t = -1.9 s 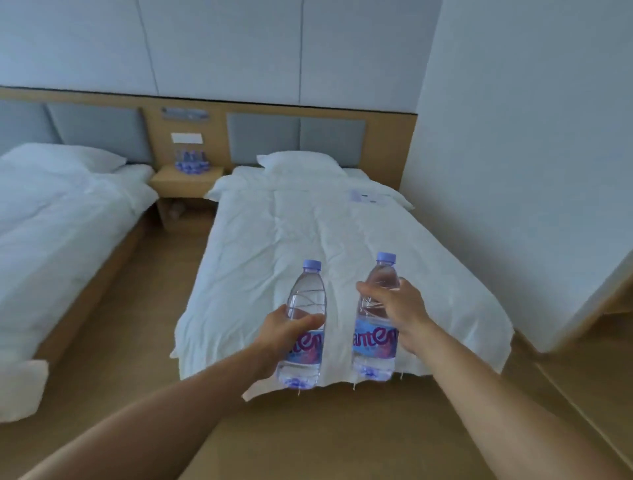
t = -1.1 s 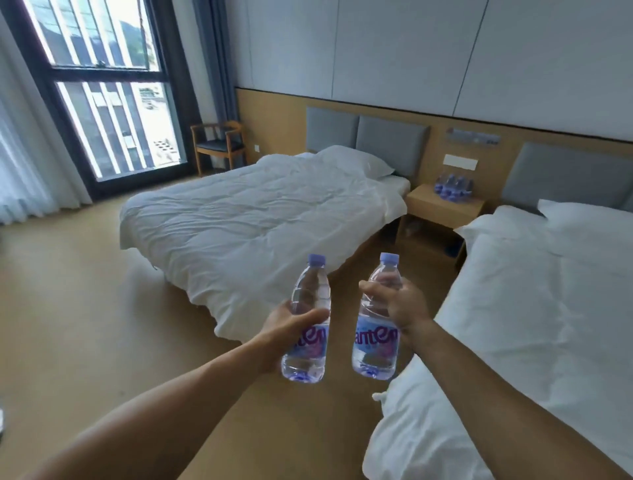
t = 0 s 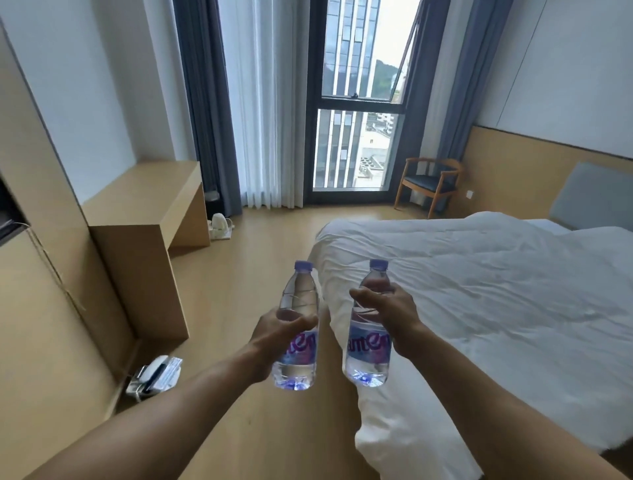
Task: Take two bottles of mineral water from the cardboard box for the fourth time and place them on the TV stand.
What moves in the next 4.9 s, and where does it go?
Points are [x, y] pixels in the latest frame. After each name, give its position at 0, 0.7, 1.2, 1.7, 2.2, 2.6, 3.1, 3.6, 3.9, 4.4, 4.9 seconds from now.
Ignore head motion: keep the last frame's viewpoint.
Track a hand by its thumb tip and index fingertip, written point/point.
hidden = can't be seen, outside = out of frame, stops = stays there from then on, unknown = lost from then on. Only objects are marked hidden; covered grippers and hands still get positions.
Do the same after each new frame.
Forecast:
clear water bottle with purple cap: [298, 327] [290, 222] [272, 186] [274, 167] [265, 156] [246, 149] [226, 142] [194, 138] [170, 138] [148, 142] [136, 151]
clear water bottle with purple cap: [370, 325] [327, 216] [303, 184] [298, 165] [286, 155] [265, 146] [241, 140] [206, 135] [183, 135] [156, 139] [142, 145]
left hand: [322, 318]/[306, 318] [305, 212]/[297, 225] [282, 178]/[277, 188] [283, 160]/[278, 170] [272, 149]/[267, 158] [252, 143]/[247, 149] [232, 137]/[228, 144] [199, 132]/[195, 139] [175, 134]/[171, 138] [153, 136]/[146, 144] [142, 152]/[135, 150]
right hand: [352, 295]/[361, 291] [315, 195]/[319, 197] [292, 168]/[298, 170] [290, 153]/[294, 154] [277, 144]/[280, 146] [257, 136]/[260, 138] [233, 131]/[236, 133] [198, 129]/[199, 131] [175, 129]/[176, 131] [149, 132]/[148, 137] [140, 142]/[135, 144]

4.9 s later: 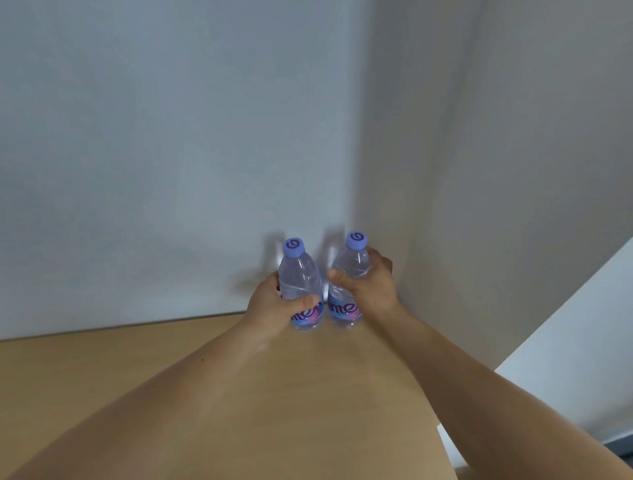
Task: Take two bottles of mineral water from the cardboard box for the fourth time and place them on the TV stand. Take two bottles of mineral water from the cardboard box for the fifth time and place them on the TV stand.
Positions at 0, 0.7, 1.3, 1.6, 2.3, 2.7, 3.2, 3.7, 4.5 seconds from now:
left hand: [315, 303]/[303, 281] [320, 300]/[296, 279] [306, 306]/[267, 277] [208, 346]/[170, 306] unknown
right hand: [328, 275]/[342, 260] [323, 282]/[355, 257] [323, 274]/[362, 246] [250, 282]/[280, 222] unknown

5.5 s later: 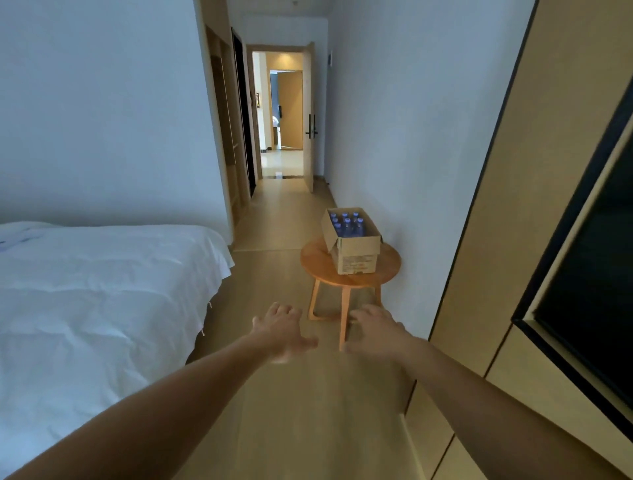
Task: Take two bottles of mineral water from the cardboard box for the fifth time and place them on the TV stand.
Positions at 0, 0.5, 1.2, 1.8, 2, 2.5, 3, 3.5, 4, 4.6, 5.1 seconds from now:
clear water bottle with purple cap: hidden [338, 233] [338, 233] [338, 233] [338, 233] [337, 233] [342, 210] [343, 185] [338, 189] [333, 201] [331, 203]
left hand: [318, 336]/[298, 304] [323, 263]/[309, 249] [328, 215]/[320, 208] [331, 210]/[325, 207] [330, 211]/[325, 208] [326, 221]/[319, 221] [328, 206]/[322, 204] [333, 190]/[327, 189] [343, 188]/[342, 195] [337, 199]/[336, 205] [335, 202]/[335, 206]
right hand: [340, 346]/[350, 310] [337, 271]/[344, 256] [338, 217]/[343, 215] [339, 212]/[343, 210] [337, 217]/[342, 215] [332, 235]/[335, 232] [342, 203]/[343, 204] [344, 170]/[344, 176] [341, 174]/[336, 179] [342, 229]/[346, 227] [343, 232]/[343, 227]

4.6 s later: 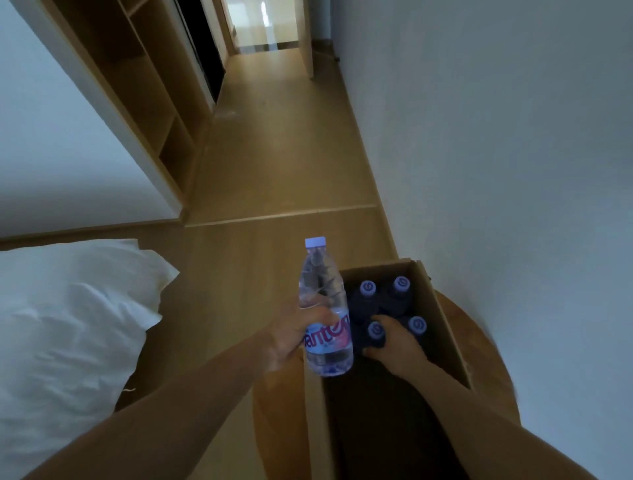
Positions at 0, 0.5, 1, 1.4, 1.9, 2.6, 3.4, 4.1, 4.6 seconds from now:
clear water bottle with purple cap: [324, 309] [318, 321] [318, 312] [285, 303] [320, 357] outside hidden hidden hidden
clear water bottle with purple cap: [373, 336] [369, 348] [380, 324] [387, 306] [439, 434] hidden hidden hidden hidden
left hand: [339, 324]/[338, 310] [332, 336]/[334, 318] [333, 330]/[339, 309] [295, 333]/[312, 300] [345, 391]/[348, 354] unknown
right hand: [360, 354]/[370, 324] [363, 365]/[361, 329] [368, 311]/[383, 294] [395, 242]/[395, 243] [469, 335]/[492, 360] unknown

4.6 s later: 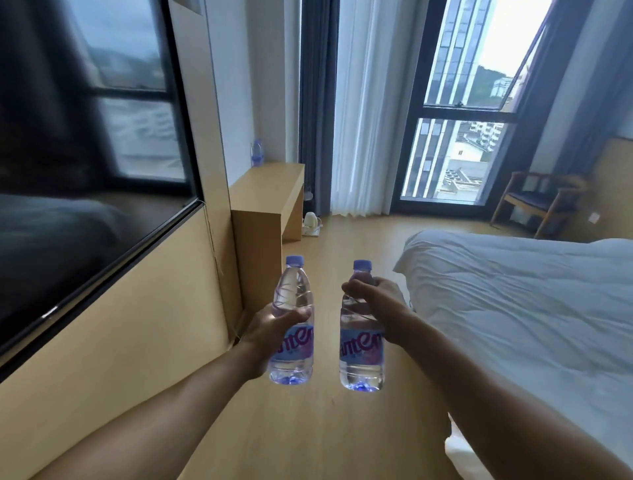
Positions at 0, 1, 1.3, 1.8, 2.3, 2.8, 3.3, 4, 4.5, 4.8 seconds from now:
clear water bottle with purple cap: [293, 323] [343, 187] [351, 180] [356, 163] [335, 148] [320, 142] [294, 141] [266, 145] [260, 148] [259, 153]
clear water bottle with purple cap: [361, 327] [376, 199] [380, 188] [379, 168] [354, 153] [333, 143] [307, 136] [272, 140] [264, 144] [264, 146]
left hand: [311, 312]/[307, 309] [352, 183]/[349, 193] [360, 176]/[357, 185] [362, 161]/[358, 168] [340, 146]/[337, 152] [323, 140]/[318, 148] [295, 142]/[291, 147] [267, 146]/[259, 153] [260, 154]/[255, 154] [259, 160]/[254, 158]
right hand: [343, 290]/[346, 291] [367, 180]/[369, 180] [372, 170]/[374, 172] [372, 156]/[373, 156] [348, 143]/[349, 143] [326, 136]/[326, 138] [298, 135]/[300, 134] [262, 140]/[263, 143] [255, 146]/[252, 147] [256, 149]/[255, 150]

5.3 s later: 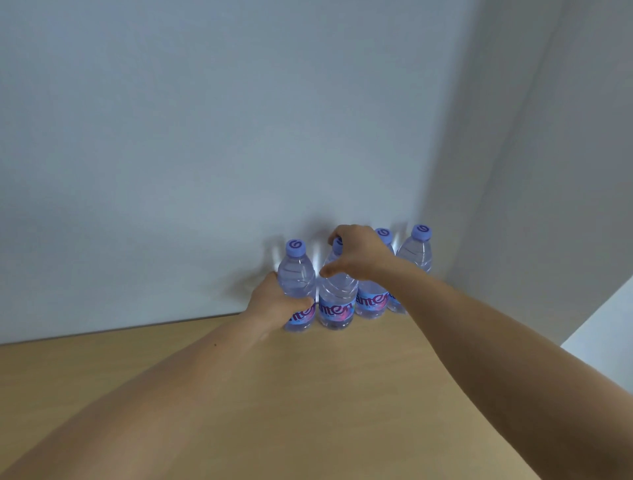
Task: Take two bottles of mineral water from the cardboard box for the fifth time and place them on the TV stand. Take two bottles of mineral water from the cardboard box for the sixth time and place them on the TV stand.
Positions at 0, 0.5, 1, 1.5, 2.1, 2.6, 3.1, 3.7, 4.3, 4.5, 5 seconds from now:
clear water bottle with purple cap: [337, 286] [341, 282] [339, 281] [342, 273] [342, 273] hidden hidden hidden hidden hidden hidden
left hand: [315, 300]/[308, 289] [313, 299]/[307, 287] [310, 302]/[305, 290] [313, 293]/[280, 282] [59, 392]/outside unknown
right hand: [322, 271]/[331, 243] [328, 267]/[328, 242] [329, 269]/[326, 246] [323, 265]/[324, 224] [74, 357]/[93, 273] unknown

